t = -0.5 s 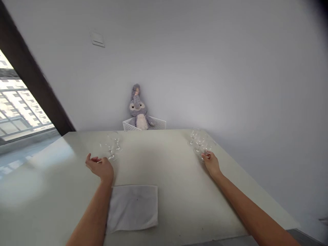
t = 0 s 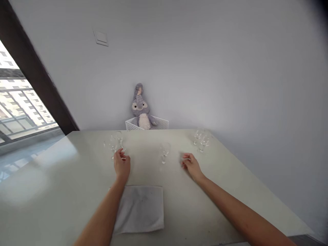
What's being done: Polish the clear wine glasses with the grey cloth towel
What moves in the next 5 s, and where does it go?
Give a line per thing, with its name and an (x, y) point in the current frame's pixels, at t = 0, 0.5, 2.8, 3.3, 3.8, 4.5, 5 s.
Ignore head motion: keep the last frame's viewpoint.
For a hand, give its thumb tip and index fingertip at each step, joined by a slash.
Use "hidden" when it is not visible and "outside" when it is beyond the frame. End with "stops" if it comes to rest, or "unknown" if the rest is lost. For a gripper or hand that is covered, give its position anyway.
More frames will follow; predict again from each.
grey cloth towel: (140, 209) (140, 209) (140, 209) (140, 209) (140, 209) (140, 209) (150, 196)
clear wine glass: (202, 143) (201, 143) (130, 142) stops
clear wine glass: (197, 137) (197, 137) (161, 139) (133, 144) (116, 159) stops
right hand: (185, 160)/(185, 155) (197, 149)/(200, 148) (158, 147)/(159, 146) (135, 155)/(135, 148) (139, 158)/(139, 150) (126, 170)/(123, 165) (147, 197)/(139, 184)

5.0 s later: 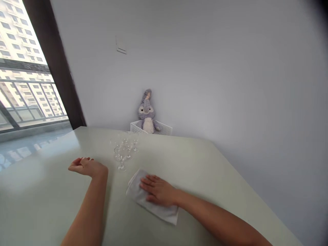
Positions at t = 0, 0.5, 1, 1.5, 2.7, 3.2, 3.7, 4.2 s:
grey cloth towel: (151, 197) (176, 153) (213, 157) (197, 161) (218, 192) (176, 170) (175, 172) (186, 173)
clear wine glass: (120, 158) (120, 158) (120, 158) (120, 158) (120, 158) (121, 153) (150, 159) (158, 163)
left hand: (88, 160)/(82, 161) (98, 158)/(90, 158) (101, 157)/(93, 156) (105, 155)/(97, 154) (115, 165)/(112, 165) (113, 159)/(119, 155) (144, 152)/(146, 157) (154, 158)/(154, 157)
right hand: (147, 199)/(141, 184) (172, 148)/(171, 144) (211, 153)/(212, 150) (196, 159)/(197, 154) (212, 191)/(210, 177) (173, 172)/(171, 164) (175, 167)/(171, 164) (188, 164)/(178, 156)

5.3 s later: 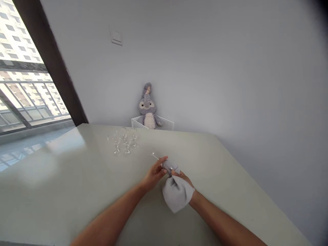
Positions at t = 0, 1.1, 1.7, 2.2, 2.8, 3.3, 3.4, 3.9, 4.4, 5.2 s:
grey cloth towel: (176, 189) (175, 195) (174, 195) (176, 191) (177, 192) (177, 191) (169, 192) (176, 185) (181, 167) (181, 177)
clear wine glass: (168, 165) (166, 168) (165, 169) (167, 168) (167, 167) (167, 168) (165, 170) (169, 167) (165, 158) (172, 165)
left hand: (167, 170)/(168, 158) (166, 171)/(167, 161) (166, 171)/(167, 162) (168, 175)/(168, 161) (167, 172)/(168, 161) (169, 175)/(168, 161) (165, 170)/(168, 165) (160, 167)/(164, 162) (157, 164)/(156, 161) (167, 170)/(167, 162)
right hand: (171, 171)/(166, 171) (172, 173)/(168, 174) (170, 176)/(167, 175) (174, 171)/(168, 172) (173, 173)/(169, 172) (173, 172)/(169, 172) (166, 184)/(164, 183) (173, 169)/(169, 168) (182, 163)/(180, 164) (186, 158)/(173, 162)

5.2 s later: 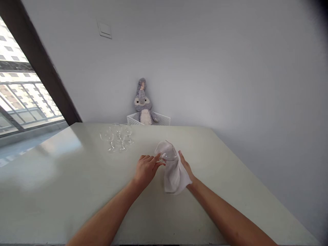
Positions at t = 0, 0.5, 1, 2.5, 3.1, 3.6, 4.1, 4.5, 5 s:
grey cloth towel: (174, 169) (169, 164) (168, 179) (159, 181) (155, 187) (155, 187) (155, 187) (147, 179) (150, 178)
clear wine glass: (122, 141) (122, 141) (122, 141) (122, 141) (122, 141) (122, 141) (122, 141) (122, 142) (140, 143)
clear wine glass: (167, 158) (173, 151) (157, 158) (142, 163) (176, 154) (201, 135) (199, 132) stops
left hand: (161, 163)/(162, 155) (166, 171)/(169, 170) (158, 159)/(160, 152) (157, 164)/(141, 153) (170, 174)/(160, 154) (143, 152)/(140, 147) (115, 147)/(120, 145) (115, 143)/(123, 143) (133, 144)/(136, 144)
right hand: (180, 150)/(168, 155) (170, 161)/(169, 159) (165, 167)/(159, 170) (158, 181)/(158, 173) (173, 156)/(171, 156) (198, 138)/(197, 140) (177, 152)/(175, 150) (145, 186)/(148, 179) unknown

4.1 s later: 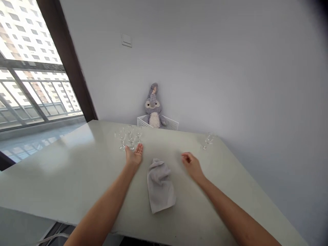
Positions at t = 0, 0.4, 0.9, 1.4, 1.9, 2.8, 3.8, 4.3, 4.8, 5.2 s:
grey cloth towel: (161, 186) (155, 180) (159, 179) (163, 178) (167, 177) (169, 177) (166, 175) (175, 173) (175, 151) (184, 170)
clear wine glass: (132, 141) (133, 142) (150, 145) (158, 151) (165, 158) (163, 160) (164, 162) (169, 160) (164, 154) (177, 165)
left hand: (127, 146)/(131, 144) (127, 142)/(133, 143) (144, 145)/(146, 145) (154, 150)/(154, 148) (167, 163)/(165, 153) (163, 157)/(166, 156) (162, 157)/(166, 156) (163, 164)/(164, 159) (158, 159)/(158, 158) (169, 169)/(171, 160)
right hand: (184, 158)/(182, 156) (151, 186)/(154, 180) unknown

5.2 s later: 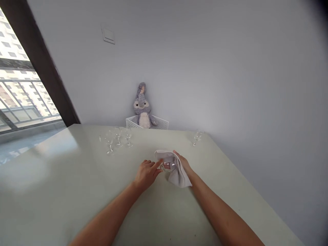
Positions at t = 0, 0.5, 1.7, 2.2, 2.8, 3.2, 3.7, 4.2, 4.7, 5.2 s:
grey cloth towel: (176, 169) (162, 167) (169, 151) (149, 180) (151, 192) (151, 192) (151, 192) (151, 192) (147, 188) (169, 157)
clear wine glass: (129, 139) (129, 139) (129, 139) (129, 139) (129, 139) (129, 139) (129, 139) (129, 139) (127, 138) (140, 143)
clear wine glass: (168, 165) (169, 157) (145, 153) (129, 148) (185, 147) (203, 144) (204, 143) (203, 146) stops
right hand: (174, 150)/(167, 157) (160, 165)/(157, 165) (173, 154)/(169, 153) (158, 178)/(159, 168) (185, 151)/(184, 151) (200, 151)/(201, 154) (203, 151)/(201, 152) (182, 152)/(180, 155) (144, 201)/(146, 183) (177, 152)/(174, 151)

